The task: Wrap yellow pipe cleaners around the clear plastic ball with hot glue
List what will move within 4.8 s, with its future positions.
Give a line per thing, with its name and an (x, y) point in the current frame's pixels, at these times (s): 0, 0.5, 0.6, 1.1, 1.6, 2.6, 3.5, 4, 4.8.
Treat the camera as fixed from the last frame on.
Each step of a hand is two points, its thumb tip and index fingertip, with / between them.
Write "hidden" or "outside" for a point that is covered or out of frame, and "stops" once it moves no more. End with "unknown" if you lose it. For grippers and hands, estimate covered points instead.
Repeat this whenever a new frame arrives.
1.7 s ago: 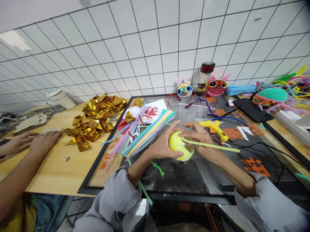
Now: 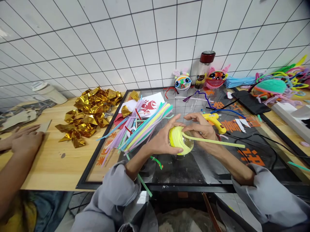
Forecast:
yellow pipe cleaner: (213, 142) (218, 141) (217, 141) (216, 141) (216, 139) (213, 139) (212, 141) (213, 130) (205, 119)
left hand: (184, 152)/(181, 115) (184, 154)/(182, 125) (184, 154)/(182, 126) (184, 154)/(183, 130) (184, 154)/(184, 135) (183, 144)/(183, 134) (181, 145)/(182, 130) stops
right hand: (188, 128)/(181, 134) (185, 136)/(186, 136) (185, 135)/(186, 137) (185, 137)/(186, 140) (184, 137)/(185, 140) (183, 138)/(186, 141) (184, 141)/(186, 139) (187, 136)/(186, 138) (192, 127)/(192, 133)

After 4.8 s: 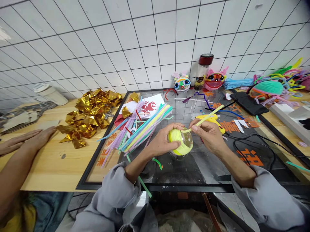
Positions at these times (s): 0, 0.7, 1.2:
left hand: (182, 144)/(183, 132) (186, 149)/(182, 131) (187, 150)/(184, 133)
right hand: (191, 127)/(192, 133) (185, 138)/(185, 135) (186, 133)/(186, 134)

